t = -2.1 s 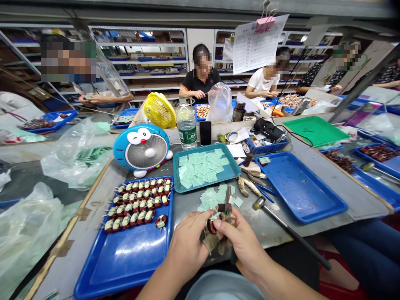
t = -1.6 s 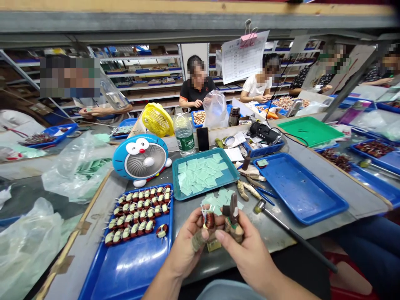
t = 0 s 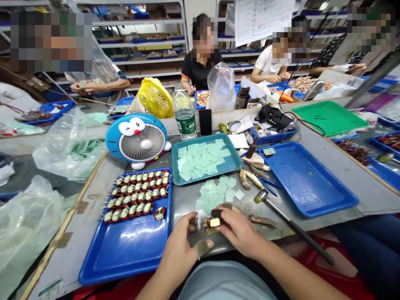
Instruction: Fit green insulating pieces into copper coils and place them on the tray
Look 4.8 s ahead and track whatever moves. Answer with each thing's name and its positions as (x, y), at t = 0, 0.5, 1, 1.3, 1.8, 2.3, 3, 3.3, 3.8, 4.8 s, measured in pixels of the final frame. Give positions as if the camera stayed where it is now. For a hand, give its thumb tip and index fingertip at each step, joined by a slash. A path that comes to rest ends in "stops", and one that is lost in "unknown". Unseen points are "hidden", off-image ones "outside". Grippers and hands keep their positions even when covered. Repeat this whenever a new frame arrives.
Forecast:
copper wire coil with pale core: (212, 223) (210, 224) (209, 223) (208, 224) (209, 223) (209, 220) (209, 211) (208, 217) (209, 220) (202, 215)
left hand: (210, 242)/(198, 216) (214, 235)/(208, 211) (214, 228)/(213, 219) (213, 228)/(214, 220) (214, 234)/(208, 212) (214, 228)/(213, 216) (207, 235)/(199, 196) (216, 227)/(214, 206) (217, 228)/(217, 210) unknown
right hand: (220, 229)/(212, 223) (232, 220)/(227, 205) (212, 227)/(209, 223) (211, 228)/(216, 228) (233, 223)/(228, 210) (229, 229)/(225, 220) (212, 225)/(215, 203) (211, 234)/(214, 209) (211, 240)/(220, 224) (264, 178)/(267, 180)

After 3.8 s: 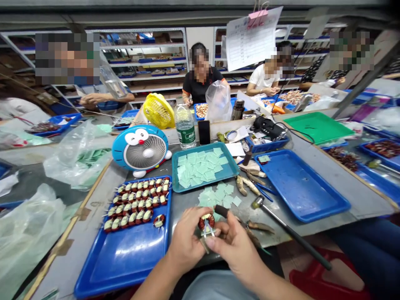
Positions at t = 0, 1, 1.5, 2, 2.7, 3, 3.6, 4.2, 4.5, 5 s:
copper wire coil with pale core: (207, 223) (200, 218) (198, 217) (192, 217) (186, 220) (188, 221) (191, 224) stops
blue-handled wire cutters: (263, 190) (262, 186) (252, 259) (233, 244) (203, 221) (204, 220) (201, 220) (212, 218) (209, 219) (208, 220)
right hand: (208, 241)/(217, 226) (259, 184)/(263, 186) (260, 261)/(250, 263) unknown

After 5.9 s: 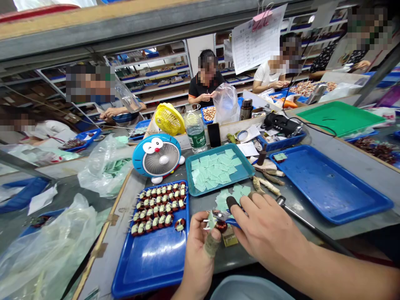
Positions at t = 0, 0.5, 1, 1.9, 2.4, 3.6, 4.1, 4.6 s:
copper wire coil with pale core: (219, 222) (215, 224) (217, 229) (219, 230) (221, 233) (229, 220) (292, 151) (285, 155)
blue-handled wire cutters: (232, 221) (235, 225) (233, 233) (239, 230) (232, 231) (269, 216) (306, 146) (306, 153)
left hand: (214, 230)/(210, 215) (204, 228)/(210, 210) (206, 231)/(212, 212) (209, 228)/(216, 218) (210, 230)/(219, 219) unknown
right hand: (235, 221)/(238, 221) (236, 224)/(235, 219) (235, 233)/(234, 226) (240, 227)/(241, 224) (237, 228)/(238, 225) (244, 224)/(242, 217) (298, 145)/(298, 149) (296, 159)/(294, 162)

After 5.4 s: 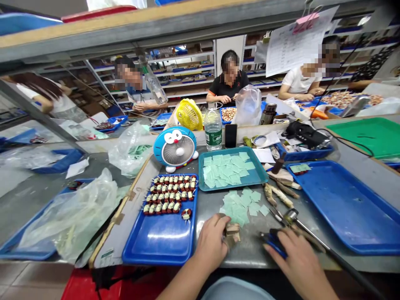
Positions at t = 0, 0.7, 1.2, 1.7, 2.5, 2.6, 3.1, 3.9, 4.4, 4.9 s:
copper wire coil with pale core: (186, 215) (186, 215) (227, 238) (247, 239) (238, 238) (239, 241) (239, 241) (241, 243) (230, 230) (233, 229)
blue-handled wire cutters: (273, 243) (267, 241) (274, 229) stops
left hand: (231, 237)/(229, 221) (186, 218)/(188, 213) (220, 229)/(217, 237) (251, 263)/(242, 225) (243, 254)/(241, 225) (244, 256)/(243, 227) (248, 258)/(241, 227) (247, 258)/(247, 232) (230, 230)/(233, 220) (240, 237)/(234, 224)
right hand: (268, 246)/(275, 237) (264, 249)/(268, 243) (241, 258)/(234, 235) (249, 244)/(246, 240) (253, 243)/(247, 241) (255, 242)/(250, 238) (251, 239)/(244, 240) (250, 252)/(247, 250) (308, 228)/(307, 228) (292, 239)/(294, 227)

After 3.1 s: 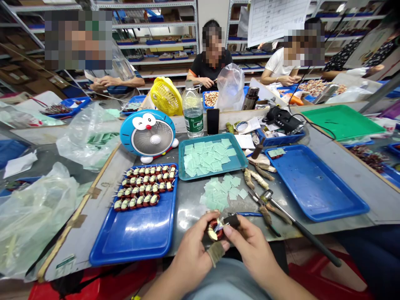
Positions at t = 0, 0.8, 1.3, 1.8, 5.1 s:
copper wire coil with pale core: (216, 230) (218, 232) (208, 220) (210, 219) hidden
brown-handled pliers: (265, 208) (265, 208) (265, 208) (267, 206) (257, 206)
left hand: (224, 245)/(218, 216) (223, 245)/(224, 219) (207, 220)/(212, 209) (217, 225)/(213, 212) (158, 212)/(162, 198)
right hand: (227, 227)/(221, 228) (226, 239)/(223, 238) (279, 208)/(278, 207) (266, 217)/(268, 207) unknown

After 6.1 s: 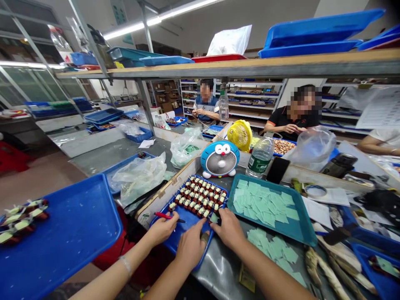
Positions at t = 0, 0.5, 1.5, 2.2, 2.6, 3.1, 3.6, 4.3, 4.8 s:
right hand: (215, 223)/(217, 217) (225, 194)/(227, 191) (210, 187)/(211, 182) (210, 187)/(210, 182) (211, 186)/(211, 182) (210, 187)/(211, 183) (219, 189)/(220, 187) (226, 199)/(228, 194) (217, 211)/(219, 207)

